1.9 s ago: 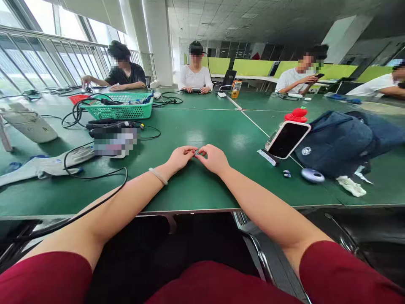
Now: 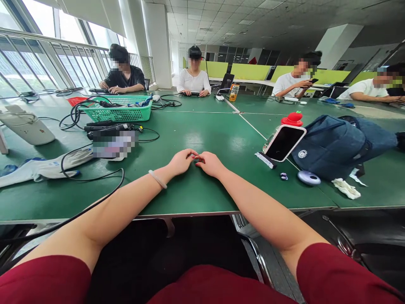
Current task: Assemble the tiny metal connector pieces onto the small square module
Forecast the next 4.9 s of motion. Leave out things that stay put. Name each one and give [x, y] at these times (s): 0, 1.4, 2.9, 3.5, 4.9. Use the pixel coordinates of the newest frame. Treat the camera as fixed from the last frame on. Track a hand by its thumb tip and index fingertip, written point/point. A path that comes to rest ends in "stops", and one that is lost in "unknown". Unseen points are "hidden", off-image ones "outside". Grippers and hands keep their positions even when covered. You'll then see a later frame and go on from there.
left hand: [192, 155]/[195, 154] [194, 159]/[195, 151] [195, 161]/[197, 148] [191, 157]/[195, 154] [196, 162]/[195, 157]
right hand: [196, 164]/[194, 161] [198, 157]/[197, 156] [197, 157]/[198, 150] [199, 163]/[201, 163] [197, 158]/[196, 159]

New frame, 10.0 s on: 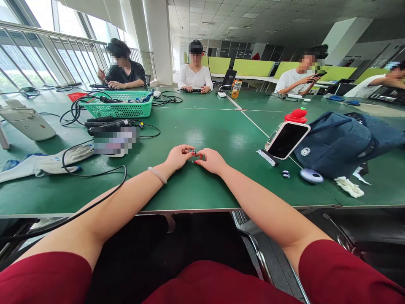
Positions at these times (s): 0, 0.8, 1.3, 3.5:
left hand: [195, 153]/[195, 150] [194, 153]/[194, 150] [196, 157]/[195, 152] [154, 147]/[152, 148]
right hand: [195, 161]/[195, 158] [198, 162]/[196, 163] [203, 154]/[202, 158] [194, 156]/[194, 154]

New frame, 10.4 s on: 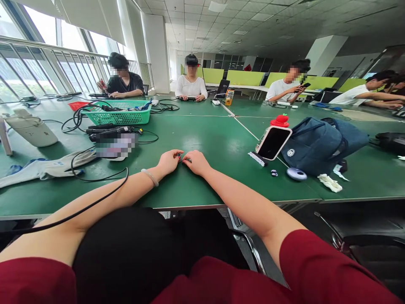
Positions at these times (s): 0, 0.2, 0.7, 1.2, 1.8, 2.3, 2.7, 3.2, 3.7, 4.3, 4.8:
small square blue-gray module: [181, 155] [178, 156] [183, 159] [183, 158] [177, 157] [173, 157] [183, 159] [180, 159] [180, 160] [181, 160] [184, 160]
left hand: [179, 158]/[183, 153] [179, 158]/[182, 152] [182, 162]/[187, 155] [182, 163]/[186, 154] [177, 161]/[180, 155] [174, 159]/[176, 155] [183, 160]/[185, 155] [181, 161]/[183, 156] [180, 162]/[182, 157] [180, 163]/[182, 157] [184, 164]/[185, 159]
right hand: [183, 161]/[183, 163] [187, 160]/[185, 161] [186, 160]/[185, 158] [186, 161]/[185, 156] [184, 160]/[184, 158] [177, 167]/[175, 157] [195, 161]/[188, 159] [191, 165]/[187, 165] [190, 164]/[189, 164] [188, 161]/[191, 164] [189, 158]/[187, 161]

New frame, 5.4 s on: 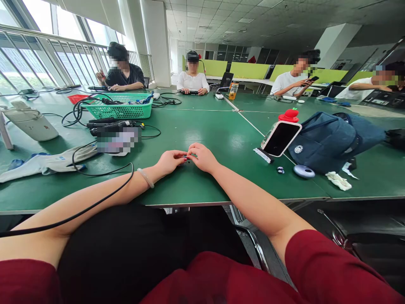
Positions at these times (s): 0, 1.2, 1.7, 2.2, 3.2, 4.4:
left hand: [188, 160]/[189, 156] [182, 154]/[183, 150] [187, 161]/[188, 156] [186, 159]/[187, 156] [186, 160]/[187, 156] [185, 157]/[183, 156]

